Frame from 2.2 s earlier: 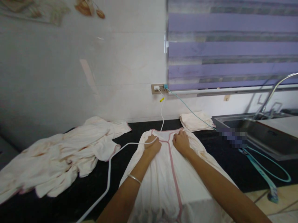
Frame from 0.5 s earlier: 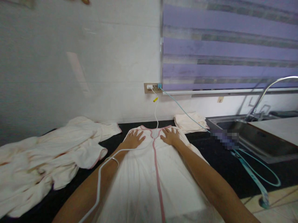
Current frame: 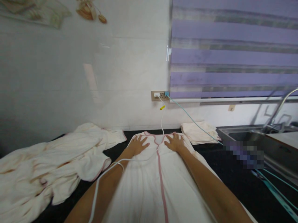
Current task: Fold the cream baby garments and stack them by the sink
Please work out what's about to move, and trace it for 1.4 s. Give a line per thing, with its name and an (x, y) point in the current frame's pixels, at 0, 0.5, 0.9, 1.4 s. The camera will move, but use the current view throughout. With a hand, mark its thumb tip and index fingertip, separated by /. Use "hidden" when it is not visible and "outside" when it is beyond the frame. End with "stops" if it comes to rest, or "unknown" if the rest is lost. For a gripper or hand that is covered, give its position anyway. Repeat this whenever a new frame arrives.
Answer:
cream baby garment with pink trim: (162, 180) (161, 184) (161, 184) (163, 190)
left hand: (145, 147)/(149, 144) (149, 143)/(148, 137) (166, 159)/(164, 150) (166, 158)/(164, 149)
right hand: (165, 143)/(167, 137) (165, 140)/(166, 135) (168, 138)/(170, 130) (200, 167)/(200, 159)

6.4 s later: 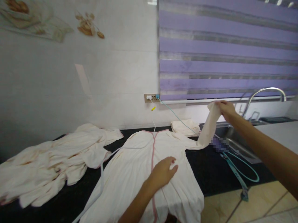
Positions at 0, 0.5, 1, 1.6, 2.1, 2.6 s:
left hand: (180, 169)/(178, 163) (177, 134)/(175, 130) (147, 132)/(150, 132) (132, 137)/(132, 130) unknown
right hand: (215, 103)/(214, 105) (166, 117)/(167, 118) (172, 134)/(170, 133) (180, 139)/(184, 139) (183, 137)/(184, 132) (178, 136)/(177, 135)

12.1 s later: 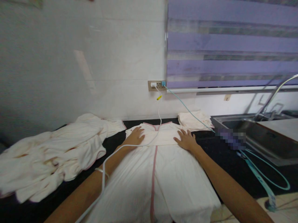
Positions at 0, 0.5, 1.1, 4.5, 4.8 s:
cream baby garment with pink trim: (154, 170) (154, 182) (156, 190) (158, 153) (157, 157)
left hand: (144, 136)/(144, 131) outside outside (121, 132)/(118, 130) (127, 133)/(123, 126)
right hand: (174, 139)/(177, 132) (211, 153)/(211, 143) (204, 219)/(198, 208) (185, 125)/(187, 127) (181, 127)/(184, 121)

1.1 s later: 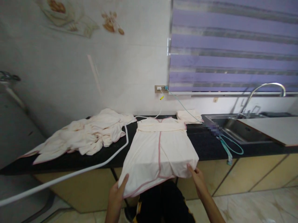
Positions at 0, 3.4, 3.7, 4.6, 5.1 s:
cream baby garment with pink trim: (160, 155) (160, 138) (160, 140) stops
left hand: (129, 174)/(127, 180) (134, 121)/(132, 120) (139, 122)/(136, 117) (138, 126)/(133, 125) unknown
right hand: (188, 166)/(186, 166) (181, 118)/(183, 120) (177, 119)/(180, 115) (157, 132)/(159, 123) (155, 138)/(158, 131)

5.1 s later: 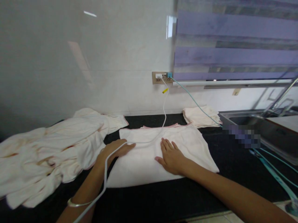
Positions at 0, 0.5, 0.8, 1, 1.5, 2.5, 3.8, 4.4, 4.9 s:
cream baby garment with pink trim: (161, 156) (170, 153) (177, 154) (181, 153) (185, 151) (192, 150) (186, 153) stops
right hand: (156, 158)/(161, 143) (158, 150)/(159, 143) (167, 132)/(163, 137) (170, 130)/(169, 134) (181, 136)/(179, 127) unknown

